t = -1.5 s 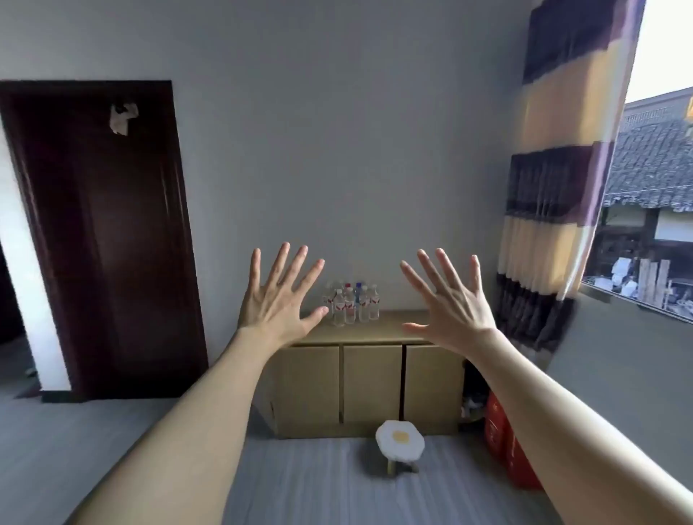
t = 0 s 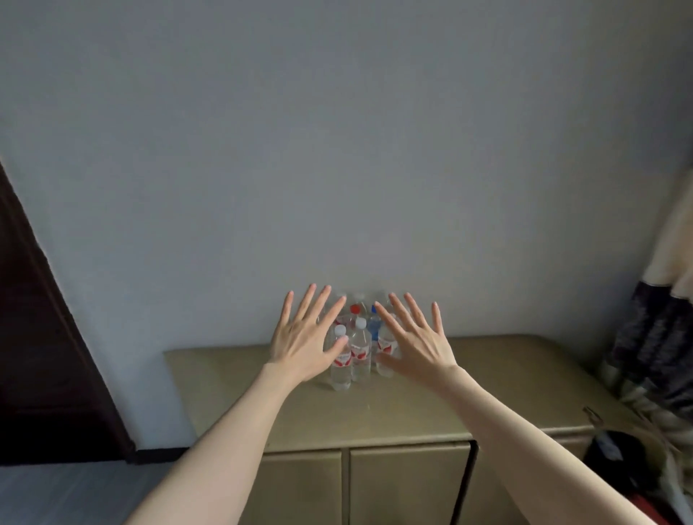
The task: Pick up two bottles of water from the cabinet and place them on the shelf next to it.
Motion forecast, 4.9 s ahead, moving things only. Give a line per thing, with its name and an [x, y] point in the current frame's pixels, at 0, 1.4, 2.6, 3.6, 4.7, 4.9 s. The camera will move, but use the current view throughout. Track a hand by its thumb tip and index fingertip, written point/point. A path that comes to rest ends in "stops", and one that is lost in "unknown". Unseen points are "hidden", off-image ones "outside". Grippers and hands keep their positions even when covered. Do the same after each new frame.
white-capped water bottle with red label: [341, 362] [341, 352] [394, 386] hidden hidden hidden
white-capped water bottle with red label: [361, 351] [359, 345] [437, 418] hidden hidden hidden
left hand: [347, 334]/[343, 288] [346, 328]/[341, 328] [423, 329]/[427, 342] unknown
right hand: [372, 352]/[376, 297] [354, 346]/[364, 330] [456, 384]/[484, 392] unknown

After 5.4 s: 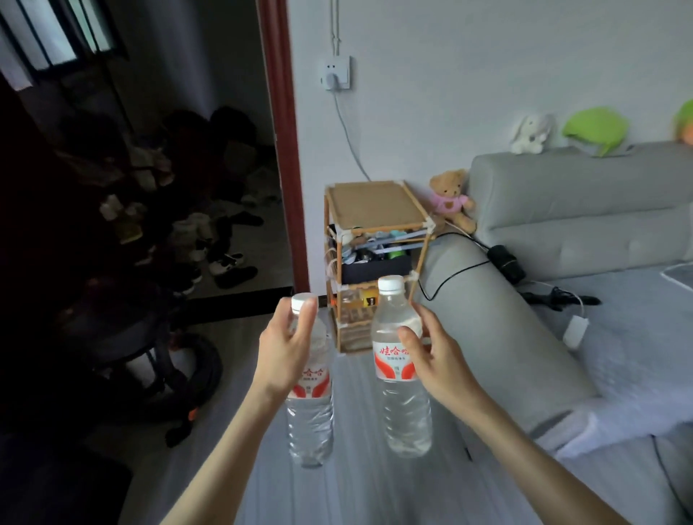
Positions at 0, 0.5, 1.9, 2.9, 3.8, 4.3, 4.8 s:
white-capped water bottle with red label: [310, 385] [355, 235] [364, 151] stops
white-capped water bottle with red label: [400, 368] [405, 246] [375, 179] stops
left hand: [311, 297]/[314, 314] [353, 180]/[354, 190] [366, 135]/[362, 135] [370, 136]/[364, 134] [369, 141]/[365, 133] [365, 139]/[365, 133] [367, 142]/[360, 128]
right hand: [399, 325]/[404, 298] [407, 184]/[410, 185] [374, 142]/[383, 136] [377, 138]/[381, 136] [378, 141]/[377, 137] [378, 138]/[377, 135] [380, 144]/[383, 135]

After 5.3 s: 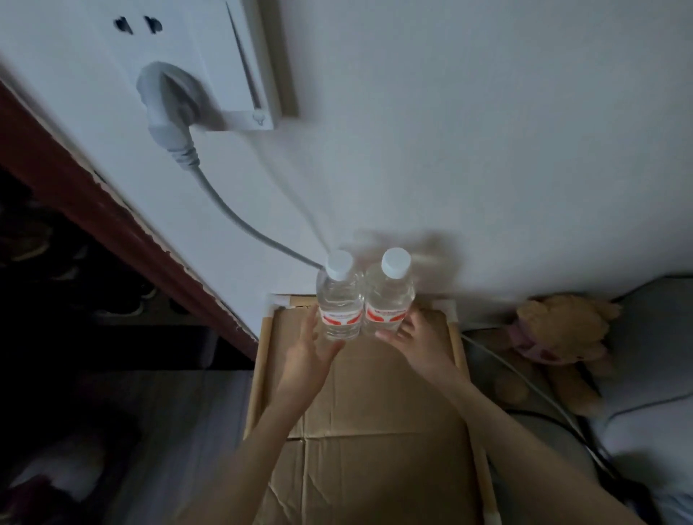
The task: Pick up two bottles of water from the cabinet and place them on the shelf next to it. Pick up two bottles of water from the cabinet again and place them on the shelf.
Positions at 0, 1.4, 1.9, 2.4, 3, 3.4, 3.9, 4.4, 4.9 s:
white-capped water bottle with red label: [388, 298] [379, 283] [379, 283] hidden hidden hidden hidden hidden hidden
left hand: [348, 338]/[320, 303] [287, 436]/[260, 384] outside unknown
right hand: [373, 335]/[388, 302] [361, 409]/[373, 353] outside unknown

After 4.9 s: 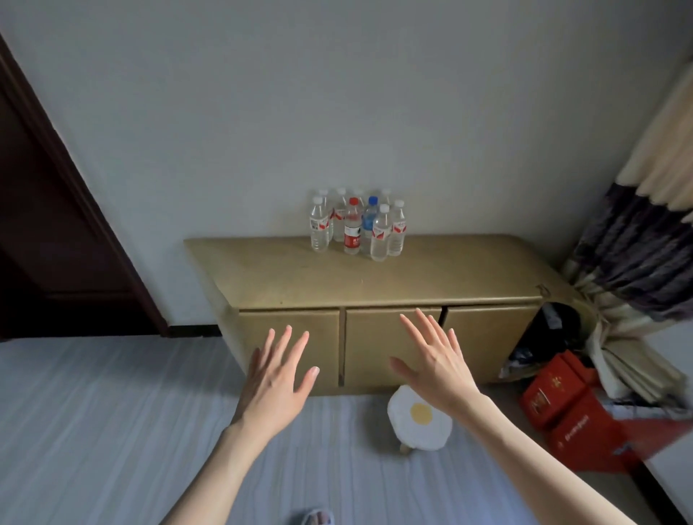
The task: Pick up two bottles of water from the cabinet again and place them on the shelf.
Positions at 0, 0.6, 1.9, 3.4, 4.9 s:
white-capped water bottle with red label: [380, 234] [380, 234] [384, 235] [452, 297] hidden
white-capped water bottle with red label: [396, 228] [396, 228] [397, 228] [477, 346] hidden
left hand: [315, 368]/[303, 328] [338, 234]/[334, 222] [387, 210]/[389, 204] [472, 260]/[485, 248] unknown
right hand: [390, 355]/[402, 309] [382, 240]/[395, 218] [395, 208]/[398, 210] [490, 288]/[515, 320] unknown

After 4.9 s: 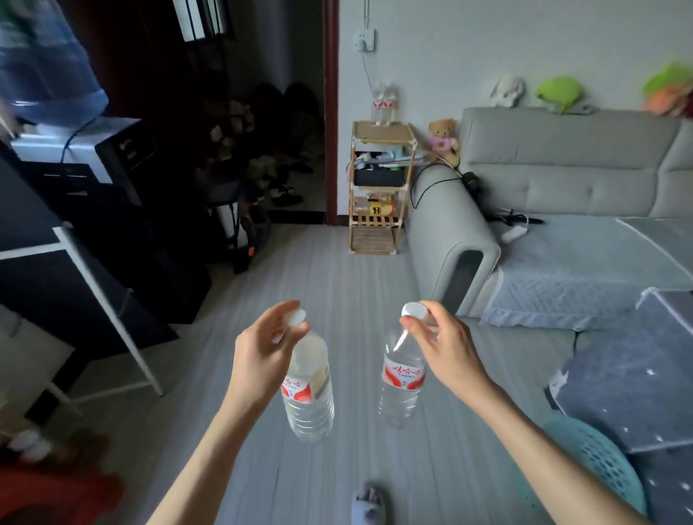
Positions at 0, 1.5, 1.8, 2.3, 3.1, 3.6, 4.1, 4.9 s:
white-capped water bottle with red label: [306, 381] [370, 106] [378, 88] [375, 83] [384, 77] [385, 85] stops
white-capped water bottle with red label: [403, 368] [398, 99] [399, 81] [393, 78] [400, 79] stops
left hand: [307, 325]/[303, 306] [372, 99]/[370, 96] [379, 82]/[377, 79] [379, 82]/[378, 79] [386, 79]/[384, 79] [384, 87]/[382, 84] stops
right hand: [401, 319]/[408, 313] [399, 101]/[403, 106] [399, 82]/[403, 90] [398, 83]/[401, 85] stops

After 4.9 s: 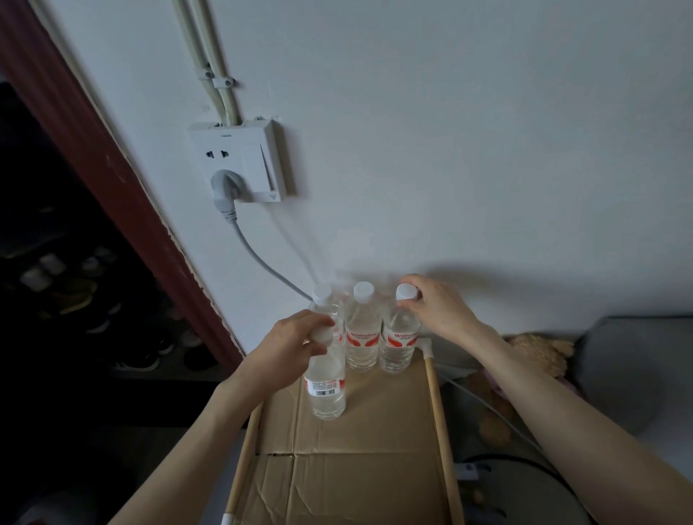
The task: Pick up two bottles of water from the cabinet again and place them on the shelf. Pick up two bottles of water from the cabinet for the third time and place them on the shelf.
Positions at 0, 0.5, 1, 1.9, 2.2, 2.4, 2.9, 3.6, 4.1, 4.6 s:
white-capped water bottle with red label: [325, 378] [328, 378] [327, 371] [324, 362] [321, 358] [322, 358] [321, 359] [327, 363] [327, 363] hidden
left hand: [324, 345]/[333, 318] [326, 345]/[341, 319] [324, 338]/[332, 313] [343, 393]/[315, 371] [338, 389]/[318, 373] [336, 387]/[317, 369] [341, 388]/[314, 362] [267, 442]/[253, 385] outside unknown
right hand: [396, 298]/[398, 281] [399, 303]/[401, 280] [395, 302]/[399, 281] [387, 356]/[400, 333] [387, 353]/[401, 334] [387, 352]/[402, 333] [382, 352]/[399, 338] [358, 430]/[375, 371] outside/[179, 503] unknown

